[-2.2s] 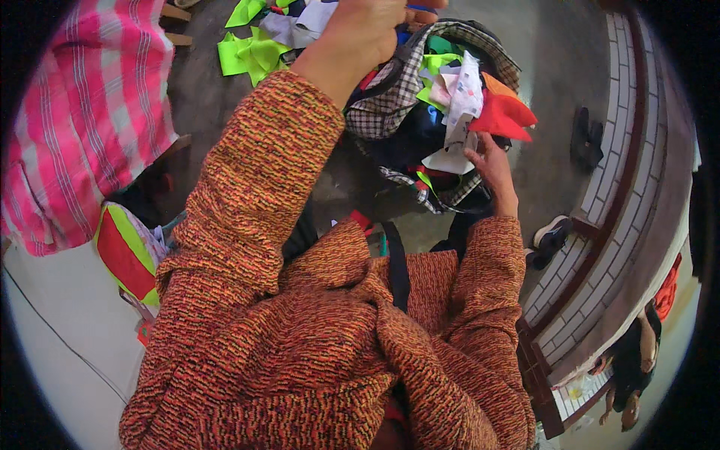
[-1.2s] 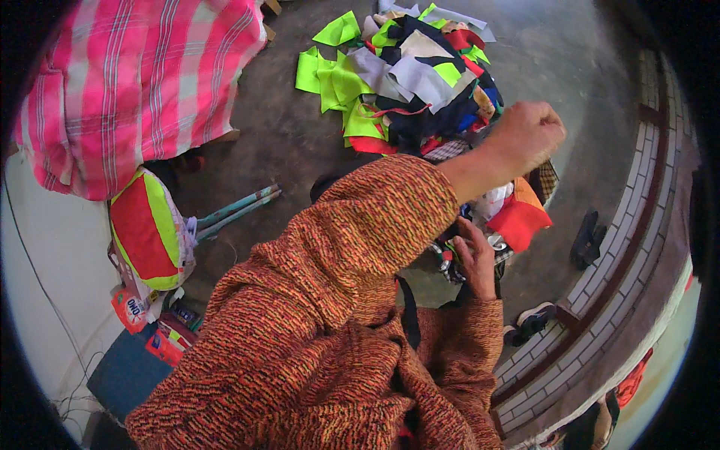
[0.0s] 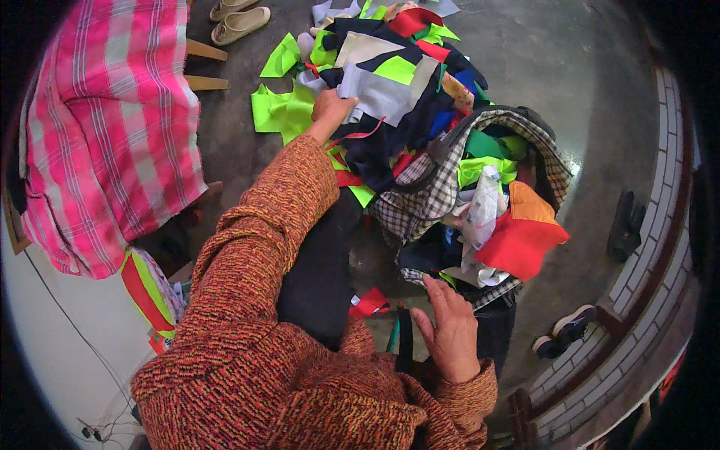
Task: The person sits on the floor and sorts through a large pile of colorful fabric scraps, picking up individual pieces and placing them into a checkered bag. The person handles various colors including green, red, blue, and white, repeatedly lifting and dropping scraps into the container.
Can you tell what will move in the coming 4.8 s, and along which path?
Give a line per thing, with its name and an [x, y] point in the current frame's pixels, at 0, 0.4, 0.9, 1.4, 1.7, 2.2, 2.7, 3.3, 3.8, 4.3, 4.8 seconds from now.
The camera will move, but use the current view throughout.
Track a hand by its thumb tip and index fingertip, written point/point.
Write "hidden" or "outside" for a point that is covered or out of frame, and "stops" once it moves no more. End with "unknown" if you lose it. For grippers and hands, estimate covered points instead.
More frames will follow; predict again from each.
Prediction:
long light gray fabric piece: [375, 93] [297, 61] [86, 38] [529, 256] [544, 208] [482, 111] [542, 188] [546, 263] [568, 262] [557, 267] [479, 273]
navy fabric piece: [377, 137] [318, 118] [197, 307] [484, 299] [590, 252] [589, 264] [521, 240] [518, 210] stops
left hand: [361, 101]/[339, 97] [300, 74]/[296, 65] [62, 84]/[93, 23] [527, 281]/[536, 229] [524, 202]/[533, 180] [502, 130]/[511, 107] [555, 246]/[559, 194] [527, 288]/[547, 249] [540, 274]/[542, 243] [548, 212]/[539, 212] [531, 171]/[525, 171]
right hand: [419, 312]/[431, 278] [419, 301]/[433, 270] [422, 284]/[439, 245] [572, 301]/[564, 262] [593, 317]/[597, 299] [602, 310]/[608, 299] [524, 284]/[565, 261] [576, 292]/[575, 269] [595, 311]/[598, 274] [603, 315]/[607, 285] [512, 301]/[511, 277]

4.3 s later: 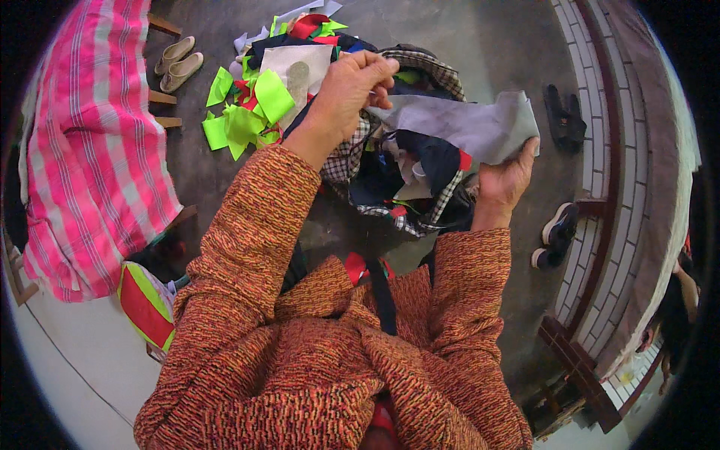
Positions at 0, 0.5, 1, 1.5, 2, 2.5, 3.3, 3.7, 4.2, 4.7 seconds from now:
long light gray fabric piece: [467, 126] [408, 162] [394, 181] stops
wide neon green fabric strip: [272, 96] [272, 96] [272, 96] [272, 96] [268, 91] [284, 92] [240, 28] outside [424, 67] [412, 57]
beige shoe insole: [297, 79] [297, 79] [297, 79] [297, 79] [297, 79] [296, 77] [252, 32] outside [441, 91] [426, 85]
small crumpled neon green scrap: hidden hidden hidden hidden hidden hidden hidden [433, 99] [460, 133] [467, 139]
left hand: [392, 62]/[393, 70] [360, 44]/[361, 49] [232, 29]/[235, 30] [268, 121]/[264, 124] [278, 116]/[273, 116] [292, 114]/[281, 111] [260, 62]/[249, 61] [376, 72]/[376, 29] [431, 104]/[426, 64] [421, 92]/[418, 61]
right hand: [537, 140]/[522, 118] [438, 160]/[429, 147] [437, 164]/[439, 149] [431, 169]/[434, 147] [417, 181]/[416, 153] [412, 186]/[411, 156] [382, 170]/[381, 149] [429, 144]/[397, 108] [485, 124]/[483, 114] [502, 126]/[503, 118]

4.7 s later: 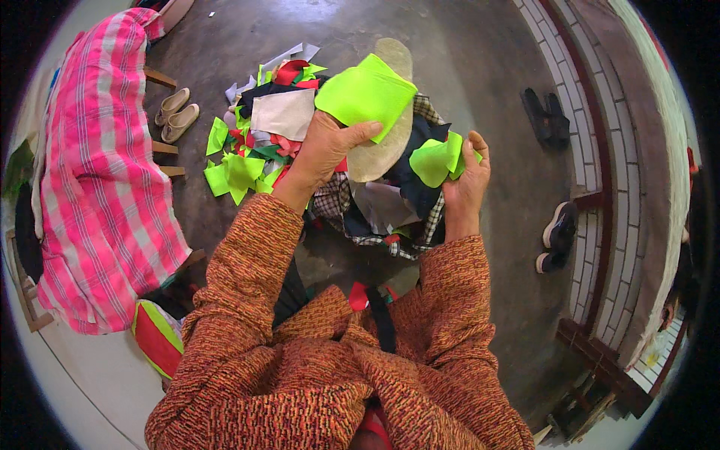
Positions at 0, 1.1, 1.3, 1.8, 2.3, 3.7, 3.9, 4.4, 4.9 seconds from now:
wide neon green fabric strip: [366, 96] [424, 131] [436, 150] [454, 140] [385, 147] stops
beige shoe insole: [382, 118] [477, 143] [467, 139] [457, 130] [419, 131] stops
small crumpled neon green scrap: [439, 159] [426, 185] [433, 194] [431, 185] [415, 164] stops
red fabric strip: [341, 164] [372, 181] [369, 156] [372, 180] [333, 163] [360, 181] stops
cream square cloth: [282, 114] [282, 114] [282, 114] [282, 114] [282, 114] [282, 114] [282, 114] [291, 107] [208, 81]
neon green triangular scrap: hidden hidden hidden hidden hidden [272, 192] [265, 180] [291, 139] [217, 124]
bunch of gray and red scraps: hidden hidden hidden hidden hidden [270, 144] [270, 144] [262, 143] [250, 142]
dark green fabric strip: hidden hidden hidden hidden hidden [273, 156] [273, 156] [263, 161] [248, 167]
left hand: [380, 124]/[375, 96] [394, 154]/[401, 135] [389, 160]/[390, 156] [358, 159]/[360, 160] [367, 184]/[367, 178] [257, 169]/[256, 163] [256, 153]/[250, 150] [282, 134]/[262, 127] [204, 123]/[195, 117]
right hand: [470, 140]/[470, 132] [463, 138]/[462, 127] [484, 143]/[472, 131] [490, 142]/[475, 129] [458, 146]/[486, 145] [392, 175]/[390, 164] [394, 174]/[394, 164] [394, 182]/[394, 170] [377, 189]/[375, 176]

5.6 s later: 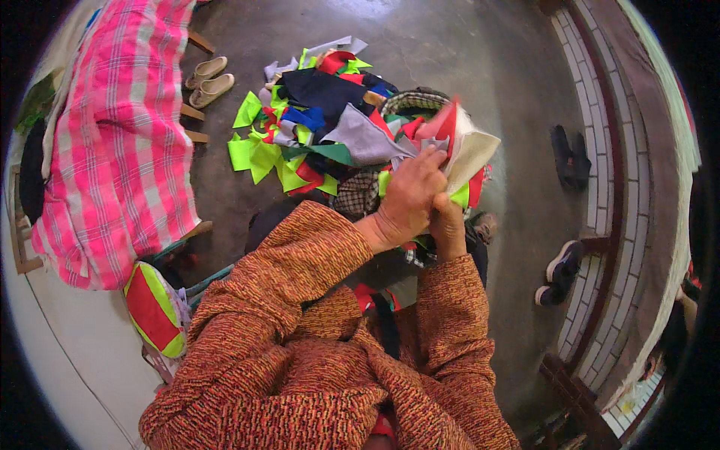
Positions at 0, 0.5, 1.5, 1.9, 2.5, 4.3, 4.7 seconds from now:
cream square cloth: [470, 152] [505, 137] [514, 159] [467, 161] [450, 173] [446, 210] [446, 210]
neon green triangular scrap: [457, 193] [494, 181] [469, 205] [443, 210] [427, 204] stops
bunch of gray and red scraps: [388, 137] [446, 147] [395, 113] [388, 108] [396, 113] [461, 145] [454, 155]
dark green fabric strip: [328, 152] [346, 153] [403, 159] [389, 157] [390, 156] [342, 151] [342, 151]
left hand: [443, 190]/[444, 177] [453, 176]/[451, 140] [389, 87]/[394, 97] [363, 94]/[364, 72] [379, 89]/[374, 70] [442, 144]/[450, 148] [436, 152]/[436, 148]
right hand: [439, 195]/[436, 154] [486, 169]/[476, 157] [509, 171]/[522, 165] [478, 175]/[485, 158] [481, 194]/[483, 178] [474, 167]/[477, 151] [452, 182]/[461, 159]

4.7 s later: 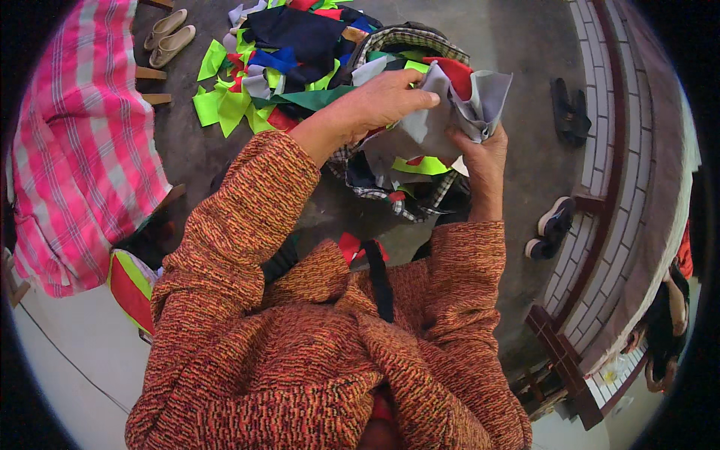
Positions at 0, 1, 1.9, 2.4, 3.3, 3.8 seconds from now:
bunch of gray and red scraps: [456, 103] [381, 170] hidden hidden [385, 173] [385, 173]
dark green fabric strip: [309, 99] [309, 99] [282, 106] [286, 110] [430, 143] [404, 129]
left hand: [435, 99]/[433, 93] [339, 8]/[346, 13] [379, 31]/[372, 29] [405, 57]/[405, 56] [346, 13]/[348, 15] [348, 13]/[350, 21]
right hand: [451, 133]/[462, 106] [394, 189]/[392, 174] [350, 133]/[343, 117] [352, 127]/[346, 104] [556, 195]/[547, 155] [419, 138]/[449, 131]

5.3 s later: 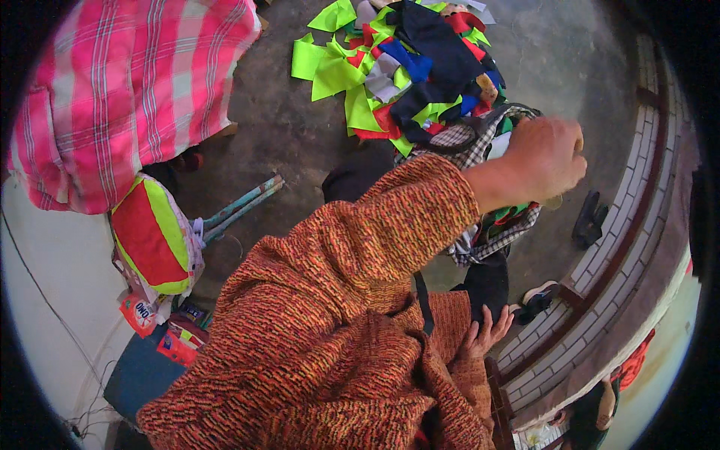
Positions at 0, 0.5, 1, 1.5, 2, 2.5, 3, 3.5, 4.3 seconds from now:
bunch of dark navy, neon green and red scraps: [436, 56] [436, 56] [436, 56] [432, 57] [457, 49] [587, 174] [637, 264] [585, 371] [465, 375]
left hand: [578, 166]/[569, 150] [403, 90]/[382, 52] [398, 116]/[386, 76] [379, 73]/[382, 62] [469, 7]/outside [660, 268]/[686, 250] unknown
right hand: [479, 321]/[487, 308] [477, 328]/[479, 316] [467, 334]/[477, 323] [474, 327]/[476, 317] [472, 324]/[478, 313] [469, 327]/[476, 318] [467, 323]/[476, 316] [466, 314]/[493, 306] [547, 352]/[546, 322]

